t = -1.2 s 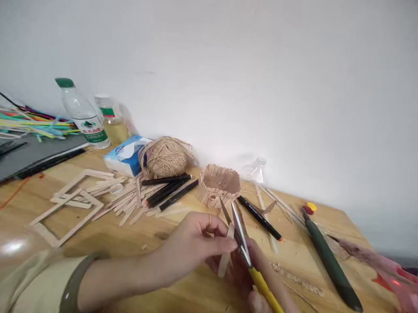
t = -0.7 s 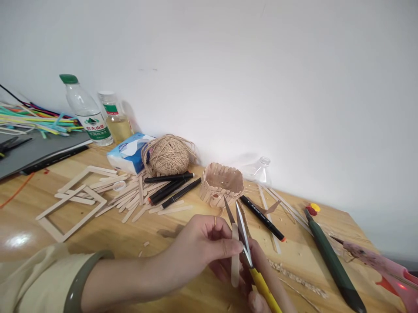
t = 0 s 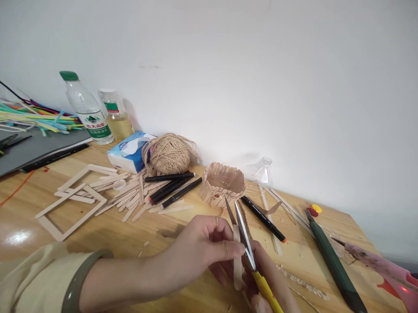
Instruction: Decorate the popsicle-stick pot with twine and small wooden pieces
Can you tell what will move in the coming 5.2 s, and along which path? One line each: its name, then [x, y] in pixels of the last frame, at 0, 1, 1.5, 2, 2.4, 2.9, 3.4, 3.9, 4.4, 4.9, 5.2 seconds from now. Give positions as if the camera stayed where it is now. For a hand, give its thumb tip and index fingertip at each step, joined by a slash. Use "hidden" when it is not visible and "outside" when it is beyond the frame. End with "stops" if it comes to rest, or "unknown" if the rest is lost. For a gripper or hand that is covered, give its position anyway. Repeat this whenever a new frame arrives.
yellow-handled scissors: [251, 263] [255, 262] [256, 263] [261, 262] [259, 263] [257, 263] [255, 264] [256, 264] [257, 265] [260, 264] [261, 263]
wooden popsicle stick: [237, 257] [231, 254] [225, 254] [221, 238] [223, 226] [225, 232] [223, 230] [222, 224] [221, 220] [215, 213] [227, 226]
left hand: [257, 247]/[235, 251] [251, 245]/[231, 249] [247, 250]/[227, 250] [240, 232]/[229, 242] [237, 224]/[227, 228] [239, 232]/[230, 235] [237, 232]/[226, 237] [238, 228]/[226, 227] [237, 225]/[224, 221] [235, 218]/[220, 216] [239, 228]/[224, 225]
right hand: [257, 304]/[233, 264] [257, 298]/[239, 257] [257, 308]/[238, 263] [276, 303]/[243, 266] [272, 299]/[238, 261] [254, 260]/[233, 256] [253, 256]/[234, 253] [267, 300]/[239, 263] [269, 305]/[243, 269] unknown

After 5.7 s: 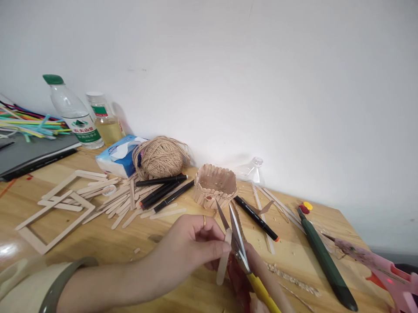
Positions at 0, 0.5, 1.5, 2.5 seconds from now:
yellow-handled scissors: [244, 263] [245, 265] [245, 267] [260, 255]
wooden popsicle stick: [224, 257] [230, 265] [227, 268] [208, 223]
left hand: [233, 248]/[225, 250] [239, 254]/[224, 253] [237, 256]/[223, 257] [223, 226]/[221, 228]

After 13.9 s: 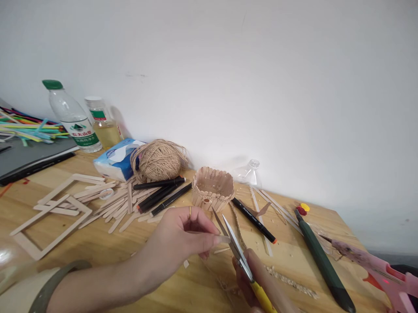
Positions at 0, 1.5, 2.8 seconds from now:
yellow-handled scissors: [247, 270] [254, 259] [253, 270]
wooden popsicle stick: [212, 237] [211, 228] [209, 256]
left hand: [222, 239]/[214, 237] [220, 226]/[215, 218] [224, 246]/[211, 245]
right hand: outside/[240, 282] [243, 266]/[241, 275] [258, 312]/[242, 287]

